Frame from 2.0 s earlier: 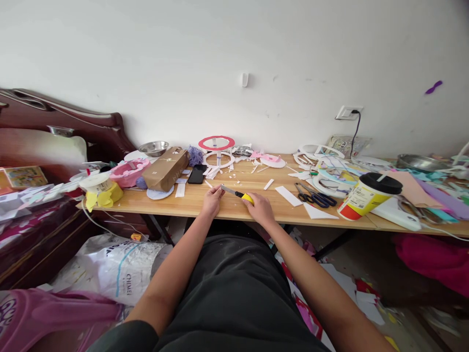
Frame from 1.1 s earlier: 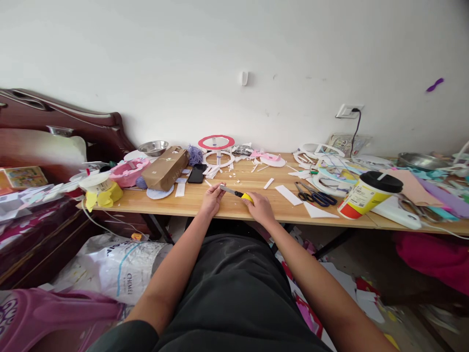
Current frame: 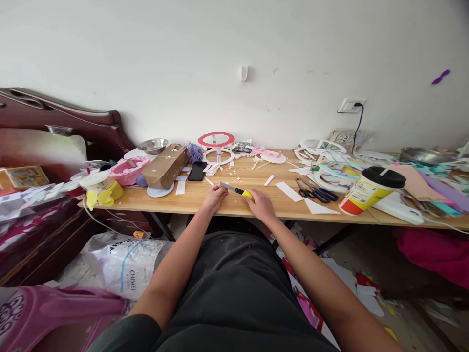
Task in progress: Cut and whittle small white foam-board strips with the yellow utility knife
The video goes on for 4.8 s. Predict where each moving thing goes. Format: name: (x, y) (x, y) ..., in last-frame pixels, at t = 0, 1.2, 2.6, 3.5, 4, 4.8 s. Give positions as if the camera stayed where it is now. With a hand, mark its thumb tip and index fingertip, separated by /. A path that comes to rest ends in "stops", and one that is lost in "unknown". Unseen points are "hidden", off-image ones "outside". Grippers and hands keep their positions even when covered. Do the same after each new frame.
right hand: (245, 196)/(245, 190) (246, 196)/(244, 190) (246, 197)/(244, 191) (253, 196)/(247, 189) (253, 196)/(246, 190) (259, 194)/(251, 187)

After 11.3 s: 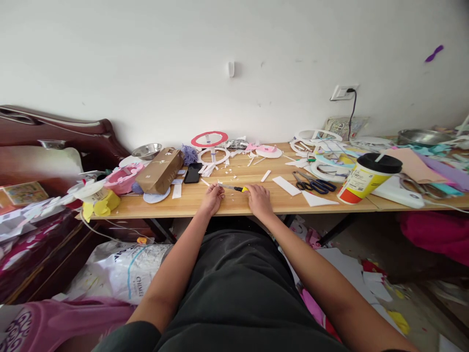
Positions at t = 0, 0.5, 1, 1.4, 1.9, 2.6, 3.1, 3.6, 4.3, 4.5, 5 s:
yellow utility knife: (243, 189) (241, 189) (242, 187) (239, 198) (261, 197) (260, 153) (252, 154) (250, 159) stops
bunch of white foam strips: (207, 170) (207, 170) (207, 170) (207, 170) (207, 170) (207, 170) (207, 170) (214, 171) (220, 175) stops
left hand: (222, 184)/(219, 187) (222, 184)/(225, 183) (230, 188)/(228, 192) (240, 201)/(237, 198) (237, 196)/(238, 201) (213, 167)/(214, 163) (213, 166)/(213, 166) (207, 168)/(211, 160) (220, 173)/(220, 166) (217, 172)/(219, 165) (214, 171)/(217, 163)
right hand: (248, 191)/(245, 188) (245, 192)/(243, 188) (247, 191)/(245, 186) (241, 199)/(239, 186) (257, 193)/(252, 188) (249, 153)/(254, 152) (246, 157)/(250, 156) (245, 159)/(249, 161) stops

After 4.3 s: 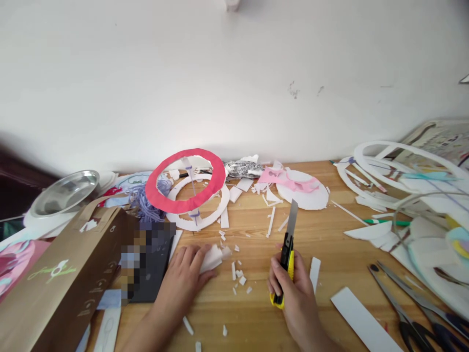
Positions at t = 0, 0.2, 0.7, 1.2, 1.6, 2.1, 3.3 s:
yellow utility knife: (287, 254) (286, 254) (284, 254) (308, 258) (307, 252) (298, 249) (295, 246)
bunch of white foam strips: (213, 258) (210, 264) (210, 254) (183, 252) stops
white foam disc: (303, 191) (303, 191) (303, 191) (303, 191) (303, 191) (310, 177) (257, 228)
pink paper scrap: (288, 180) (288, 180) (288, 180) (288, 180) (288, 180) (300, 176) (268, 302)
left hand: (214, 270)/(212, 247) (207, 268)/(210, 249) (200, 262)/(207, 240) (261, 225)/(275, 217) (300, 181)/(300, 180) (304, 190)/(321, 186) (250, 257)/(250, 242)
right hand: (274, 261)/(278, 251) (274, 261)/(278, 250) (272, 261)/(276, 250) (301, 255)/(301, 248) (300, 250)/(295, 243) (293, 251)/(287, 242) (285, 251)/(282, 239)

